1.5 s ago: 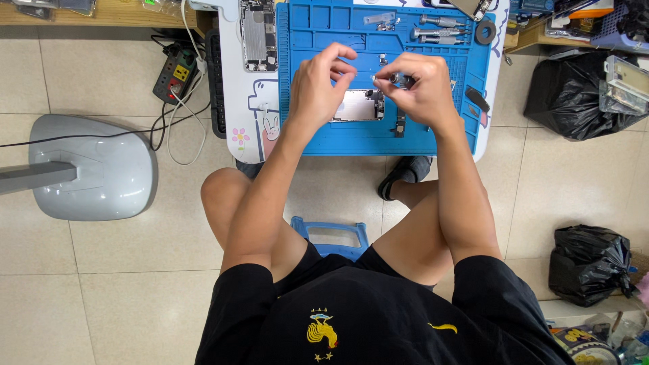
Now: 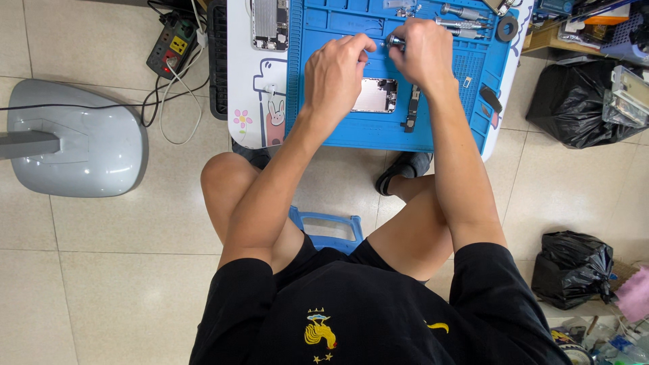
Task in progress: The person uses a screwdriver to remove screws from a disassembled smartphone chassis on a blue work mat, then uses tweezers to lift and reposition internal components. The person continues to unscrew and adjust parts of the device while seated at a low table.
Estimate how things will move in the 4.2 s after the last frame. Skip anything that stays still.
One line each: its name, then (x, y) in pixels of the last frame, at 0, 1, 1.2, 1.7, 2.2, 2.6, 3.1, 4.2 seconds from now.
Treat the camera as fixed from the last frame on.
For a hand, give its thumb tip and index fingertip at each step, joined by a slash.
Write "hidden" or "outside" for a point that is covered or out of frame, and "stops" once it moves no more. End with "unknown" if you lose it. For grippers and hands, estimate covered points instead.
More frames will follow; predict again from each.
left hand: (364, 62)/(371, 48) (364, 60)/(372, 50) (361, 63)/(372, 52) (364, 65)/(373, 53) (372, 71)/(375, 55) (374, 72)/(376, 54) (377, 74)/(374, 56) (372, 75)/(367, 58)
right hand: (396, 46)/(395, 36) (391, 49)/(402, 54) (392, 47)/(400, 52) (394, 45)/(399, 47) (396, 44)/(403, 48) (396, 45)/(405, 49) (396, 41)/(402, 44) (385, 41)/(400, 45)

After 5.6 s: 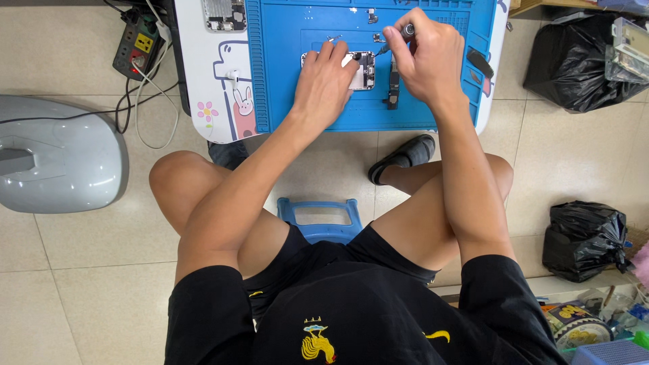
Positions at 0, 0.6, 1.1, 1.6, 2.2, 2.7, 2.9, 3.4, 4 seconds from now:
blue and silver precision screwdriver: (400, 38) (401, 48) (395, 49) (394, 51) (392, 52) stops
left hand: (347, 88)/(349, 67) (342, 77)/(355, 68) (353, 77)/(361, 66) (351, 76)/(360, 66) (348, 77)/(362, 64) (355, 76)/(364, 64) (354, 76)/(364, 64) (355, 75)/(367, 59) (350, 76)/(365, 59)
right hand: (384, 29)/(397, 37) (385, 49)/(400, 42) (381, 51)/(393, 45) (380, 52)/(391, 46) (380, 52)/(390, 45) (380, 53)/(390, 46) (380, 53)/(390, 46) (380, 52)/(388, 46) (372, 50)/(390, 49)

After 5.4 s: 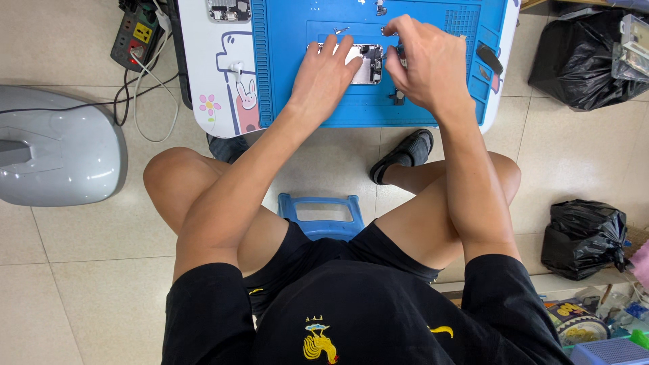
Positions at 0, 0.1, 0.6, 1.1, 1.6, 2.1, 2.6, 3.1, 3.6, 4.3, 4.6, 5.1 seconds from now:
blue and silver precision screwdriver: (401, 53) (400, 51) (403, 51) (404, 51) (400, 49) (399, 52) (401, 51) (399, 49) (399, 50) (403, 51) (420, 60) (411, 114)
right hand: (390, 45)/(391, 32) (383, 42)/(392, 32) (386, 44)/(397, 42) (391, 40)/(395, 28) (388, 40)/(389, 32) (384, 42)/(392, 35) (388, 45)/(390, 35) (393, 53)/(395, 39) (389, 57)/(392, 37) (398, 58)/(398, 42) (404, 54)/(418, 48) (403, 104)/(414, 109)

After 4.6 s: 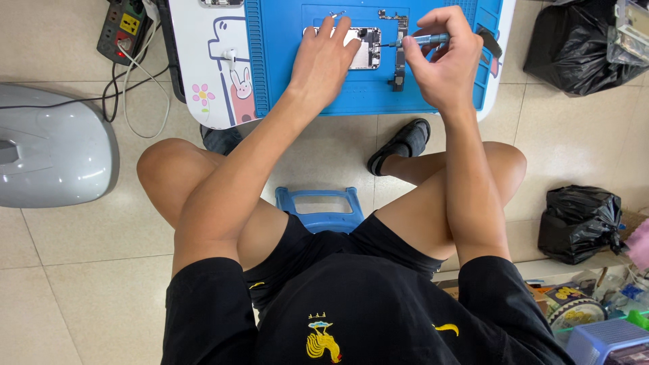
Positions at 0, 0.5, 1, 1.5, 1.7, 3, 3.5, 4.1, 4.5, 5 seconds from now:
blue and silver precision screwdriver: (422, 41) (412, 98) (396, 95) (392, 95) (392, 95) (394, 94) (400, 92) stops
left hand: (333, 64)/(348, 48) (343, 64)/(348, 60) (326, 89)/(331, 91) (323, 97)/(332, 94) (323, 102)/(338, 90) (337, 98)/(348, 81) (330, 105)/(351, 81) (328, 101)/(341, 88) stops
right hand: (405, 34)/(420, 28) (404, 88)/(415, 94) (388, 85)/(396, 92) (384, 85)/(391, 91) (385, 84)/(391, 90) (385, 83)/(393, 90) (392, 82)/(398, 88) stops

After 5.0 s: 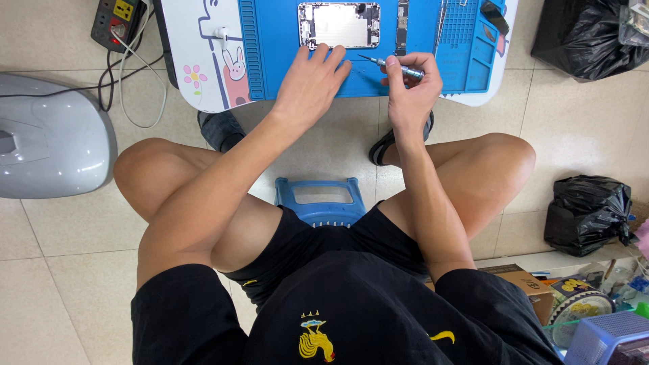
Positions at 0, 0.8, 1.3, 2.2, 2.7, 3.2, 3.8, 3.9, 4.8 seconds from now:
blue and silver precision screwdriver: (399, 68) (401, 67) (402, 66) (400, 65) (399, 65) (398, 63) (447, 20) (451, 4) (411, 9)
left hand: (329, 80)/(339, 64) (337, 80)/(341, 61) (336, 78)/(341, 61) (336, 81)/(341, 60) (337, 78)/(339, 62) (338, 80)/(341, 62) (324, 81)/(331, 75) (319, 74)/(325, 78) (347, 50)/(366, 17)
right hand: (390, 56)/(398, 62) (392, 56)/(400, 62) (394, 55)/(402, 61) (393, 54)/(400, 60) (391, 54)/(399, 60) (389, 53)/(397, 58) (444, 1)/(453, 2) outside (399, 3)/outside

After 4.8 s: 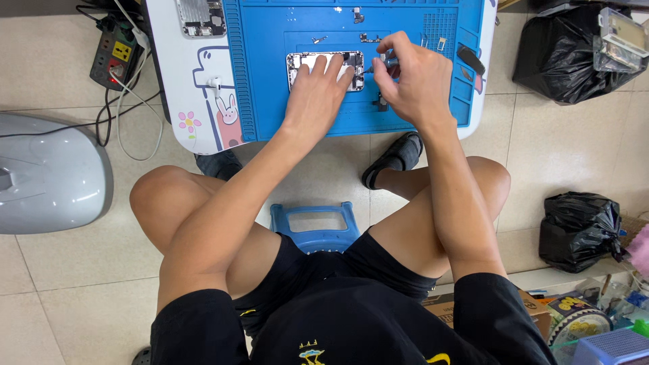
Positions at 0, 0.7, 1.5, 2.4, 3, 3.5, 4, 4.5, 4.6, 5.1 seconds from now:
blue and silver precision screwdriver: (387, 63) (383, 64) (379, 67) stops
right hand: (376, 58)/(383, 51) (375, 58)/(379, 53) (368, 60)/(372, 54) (375, 63)/(373, 51) (370, 64)/(374, 54) (374, 72)/(371, 55) stops

